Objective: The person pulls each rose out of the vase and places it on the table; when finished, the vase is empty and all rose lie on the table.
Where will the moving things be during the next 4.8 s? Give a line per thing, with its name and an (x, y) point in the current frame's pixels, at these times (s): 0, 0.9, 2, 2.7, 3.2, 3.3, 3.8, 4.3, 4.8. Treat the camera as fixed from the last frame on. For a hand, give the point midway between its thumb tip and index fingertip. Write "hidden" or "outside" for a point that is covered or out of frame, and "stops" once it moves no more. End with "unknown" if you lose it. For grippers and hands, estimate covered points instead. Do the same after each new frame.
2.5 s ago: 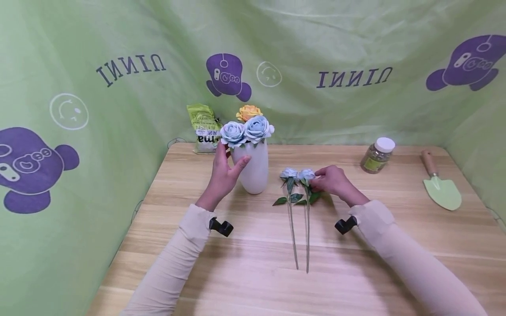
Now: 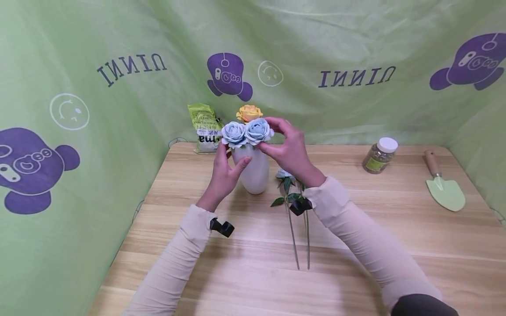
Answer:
light blue rose with bare stem: (258, 131) (262, 123) (261, 119) (286, 115) (313, 109) (318, 106) (332, 95) (347, 92) (354, 94)
right hand: (260, 132) (265, 122) (264, 121) (287, 115) (308, 106) (313, 104) (325, 93) (339, 91) (347, 94)

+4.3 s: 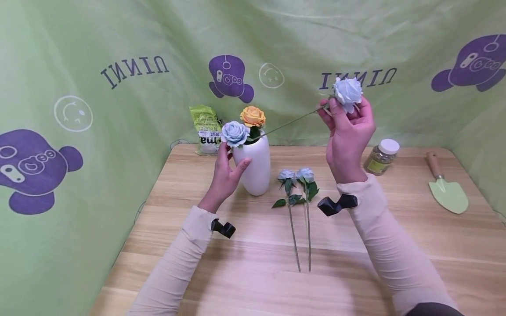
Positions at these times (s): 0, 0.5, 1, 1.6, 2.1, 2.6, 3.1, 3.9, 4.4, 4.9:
light blue rose with bare stem: (347, 94) (355, 96) (358, 100) (363, 112) (367, 115) (332, 140) (328, 157) (327, 167) (321, 171) (320, 172)
right hand: (340, 92) (347, 95) (351, 100) (356, 111) (359, 115) (331, 145) (331, 162) (330, 172) (324, 175) (322, 178)

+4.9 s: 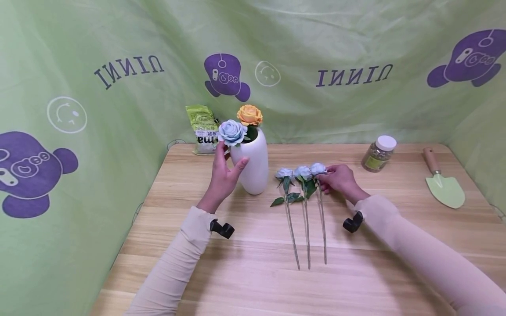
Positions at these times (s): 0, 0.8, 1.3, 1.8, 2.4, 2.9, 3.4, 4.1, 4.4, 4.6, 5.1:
orange rose: (250, 115) (250, 115) (250, 115) (250, 115) (250, 115) (248, 115) (249, 112) (251, 106) (254, 103) (256, 101) (266, 99)
right hand: (320, 176) (325, 173) (325, 150) (279, 127) (253, 116) (251, 117) (252, 113) (254, 109) (256, 106) (257, 105) (267, 102)

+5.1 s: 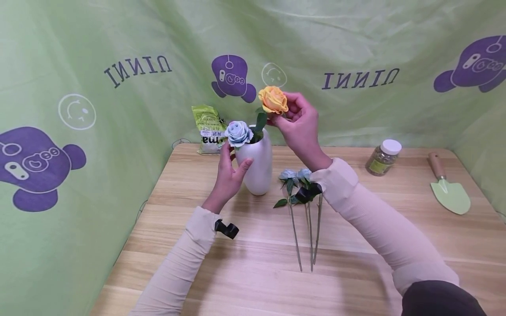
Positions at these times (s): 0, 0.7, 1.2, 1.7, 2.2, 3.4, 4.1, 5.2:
orange rose: (273, 100) (291, 99) (300, 99) (314, 97) (334, 99) (360, 110) (366, 114) (397, 106)
right hand: (273, 103) (289, 101) (296, 98) (310, 96) (326, 97) (352, 107) (357, 112) (386, 107)

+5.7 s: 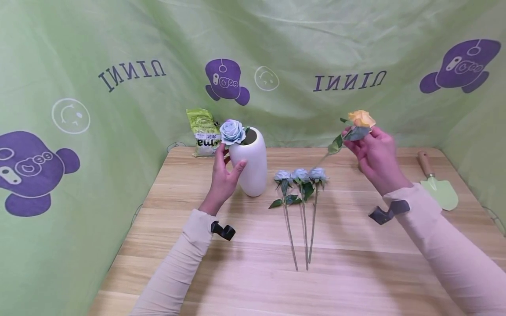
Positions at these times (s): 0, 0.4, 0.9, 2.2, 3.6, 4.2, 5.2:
orange rose: (361, 120) (338, 152) (344, 168) (330, 173) (326, 236) stops
right hand: (355, 123) (339, 157) (349, 170) (334, 176) (307, 141) (262, 127) (231, 125)

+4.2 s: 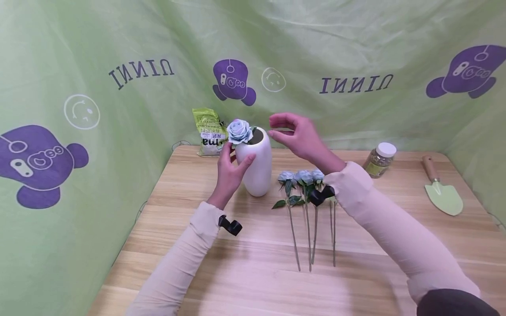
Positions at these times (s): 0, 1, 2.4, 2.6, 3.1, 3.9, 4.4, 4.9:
light blue rose with leaves: (240, 132) (238, 125) (277, 95) (281, 97) (292, 97) (314, 103) (333, 109) (341, 110)
right hand: (269, 127) (239, 124) (279, 95) (282, 98) (293, 98) (317, 104) (335, 110) (343, 112)

